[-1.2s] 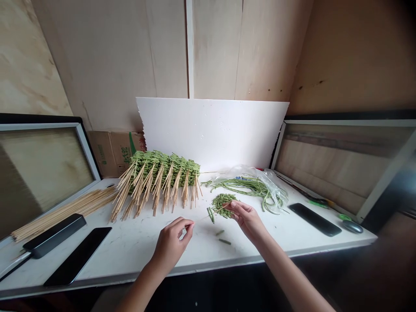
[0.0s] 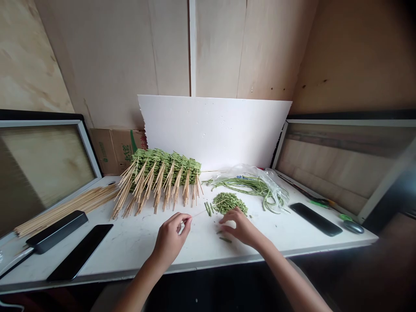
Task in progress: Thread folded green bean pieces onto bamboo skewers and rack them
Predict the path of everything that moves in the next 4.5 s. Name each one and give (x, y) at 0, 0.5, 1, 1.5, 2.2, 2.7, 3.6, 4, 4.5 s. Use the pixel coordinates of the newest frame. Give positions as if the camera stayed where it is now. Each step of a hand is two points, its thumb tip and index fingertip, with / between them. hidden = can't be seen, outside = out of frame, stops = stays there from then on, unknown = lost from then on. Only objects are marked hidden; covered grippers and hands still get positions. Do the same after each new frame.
short green bean piece: (220, 231) (230, 205) (223, 206) (226, 206) (219, 213) (215, 207) (216, 209) stops
short green bean piece: (226, 239) (226, 239) (226, 239) (226, 239) (226, 239) (224, 240) (231, 203) (231, 205) (227, 208)
right hand: (220, 226)/(219, 225) (231, 204)/(229, 207) (233, 201)/(228, 204) (232, 203)/(227, 204) (220, 210)/(217, 212) (223, 239)/(224, 239) (235, 202)/(229, 202) stops

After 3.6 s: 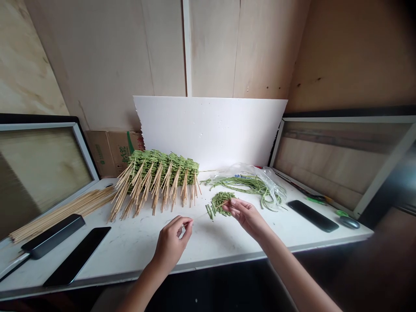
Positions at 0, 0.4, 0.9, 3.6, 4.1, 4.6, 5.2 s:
bamboo skewer: (200, 217) (199, 217) (200, 218) (183, 214) (180, 215) (171, 218) (136, 225)
long green bean: hidden hidden hidden (238, 177) (241, 164) (248, 148) (238, 136)
short green bean piece: (209, 212) (209, 213) (209, 213) (187, 231) (186, 230) (181, 228) (168, 230)
short green bean piece: (212, 211) (212, 211) (213, 212) (189, 228) (188, 228) (183, 226) (171, 229)
short green bean piece: (214, 209) (215, 209) (215, 210) (191, 227) (191, 227) (186, 225) (173, 228)
short green bean piece: (228, 203) (228, 204) (224, 207) (193, 227) (193, 227) (188, 225) (175, 226)
left hand: (190, 223)/(193, 225) (190, 224)/(193, 226) (190, 225)/(193, 226) (172, 233)/(170, 238) (172, 232)/(170, 237) (167, 232)/(165, 236) (160, 219)/(161, 219)
right hand: (233, 201)/(227, 202) (233, 201)/(228, 203) (231, 202)/(226, 205) (234, 176)/(236, 173) (238, 157)/(240, 160) (252, 140)/(252, 147) (240, 135)/(241, 139)

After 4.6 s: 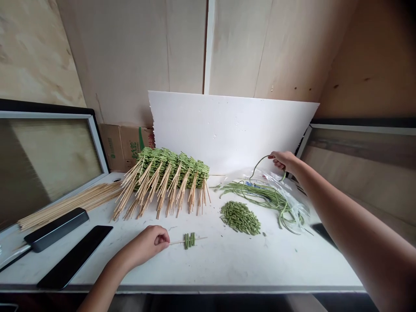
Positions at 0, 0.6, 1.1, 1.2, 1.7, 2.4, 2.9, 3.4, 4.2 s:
bamboo skewer: (177, 243) (157, 249) stops
long green bean: (269, 156) (262, 141) (177, 206) (170, 213) (164, 230) (157, 243) (160, 247) (160, 254) (160, 257)
short green bean piece: (186, 241) (173, 242) stops
short green bean piece: (188, 240) (176, 241) stops
short green bean piece: (191, 239) (178, 241) stops
short green bean piece: (194, 238) (180, 239) stops
left hand: (170, 243)/(168, 247) (163, 228)/(165, 228) (171, 222)/(178, 219) (162, 216)/(170, 219) (157, 226)/(164, 230) (199, 254)/(200, 258) (205, 256)/(208, 257) (208, 261)/(212, 264) (212, 268)/(211, 282)
right hand: (275, 147)/(275, 155) (265, 141)/(265, 145) (183, 209)/(179, 209) (180, 220)/(175, 217) (211, 245)/(210, 247) (210, 256)/(211, 241) (214, 260)/(216, 257) (215, 266)/(209, 261) (212, 271)/(214, 275)

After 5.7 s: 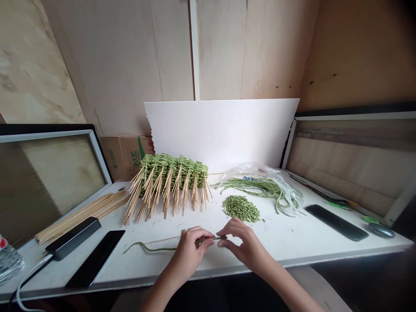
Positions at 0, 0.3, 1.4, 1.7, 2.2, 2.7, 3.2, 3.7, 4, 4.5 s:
long green bean: (169, 250) (169, 252) (172, 253) (172, 254) (165, 256) (165, 257) (170, 259) (173, 259) (169, 256) (163, 259)
left hand: (215, 238)/(217, 239) (217, 242)/(219, 253) (221, 246)/(221, 257) (217, 244)/(220, 259) (209, 230)/(215, 234) (211, 233)/(214, 228) (211, 236)/(214, 238) (213, 244)/(219, 256) (211, 241)/(218, 249) (210, 232)/(215, 236)
right hand: (219, 240)/(217, 237) (220, 239)/(220, 249) (222, 241)/(221, 250) (222, 239)/(222, 248) (222, 236)/(221, 238) (224, 230)/(219, 232) (220, 236)/(220, 235) (219, 242)/(219, 252) (220, 238)/(219, 240) (222, 235)/(224, 242)

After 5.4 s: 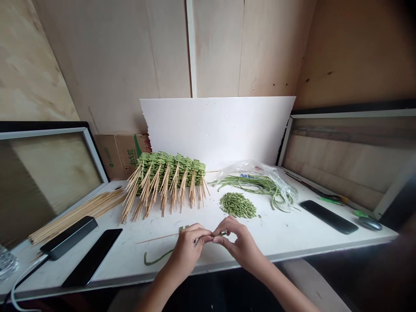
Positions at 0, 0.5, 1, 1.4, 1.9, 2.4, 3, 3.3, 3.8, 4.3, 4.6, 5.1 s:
long green bean: (169, 252) (172, 256) (166, 255) (166, 256) (165, 261) (171, 251) (167, 249) (165, 250) (169, 250) (171, 252) (194, 237) (196, 240)
left hand: (211, 235)/(216, 239) (212, 237)/(218, 246) (209, 228)/(211, 232) (209, 231)/(212, 230) (211, 233)/(212, 228) (214, 233)/(216, 238) (206, 223)/(208, 231) (207, 225)/(209, 229) (211, 232)/(211, 224) (214, 238)/(213, 224) (210, 233)/(211, 235) (213, 235)/(214, 242)
right hand: (214, 237)/(214, 237) (221, 234)/(217, 236) (220, 228)/(220, 231) (227, 221)/(221, 230) (218, 230)/(216, 230) (218, 233)/(215, 237) (221, 226)/(217, 229) (222, 228)/(220, 233) (219, 229)/(216, 229) (215, 236)/(213, 236) (219, 228)/(218, 229) (215, 238)/(216, 237)

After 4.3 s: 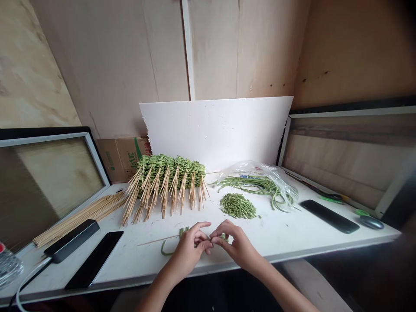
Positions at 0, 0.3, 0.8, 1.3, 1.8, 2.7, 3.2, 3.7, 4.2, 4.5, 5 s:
long green bean: (170, 254) (193, 239) (195, 242) (196, 245) (196, 250) (197, 235) (204, 231) (196, 243) (189, 239) (191, 238) (198, 236)
left hand: (213, 239)/(212, 225) (209, 234)/(210, 236) (212, 236)/(213, 243) (211, 242)/(213, 252) (209, 251)/(214, 261) (206, 232)/(210, 228) (208, 232)/(209, 235) (212, 238)/(216, 244) (205, 229)/(208, 234) (206, 230)/(210, 234) (208, 233)/(211, 227)
right hand: (213, 237)/(212, 237) (218, 229)/(217, 230) (213, 239)/(214, 238) (216, 240)/(213, 246) (213, 246)/(214, 253) (221, 225)/(217, 229) (219, 229)/(217, 227) (215, 237)/(215, 241) (218, 230)/(218, 232) (220, 228)/(222, 236) (213, 234)/(211, 233)

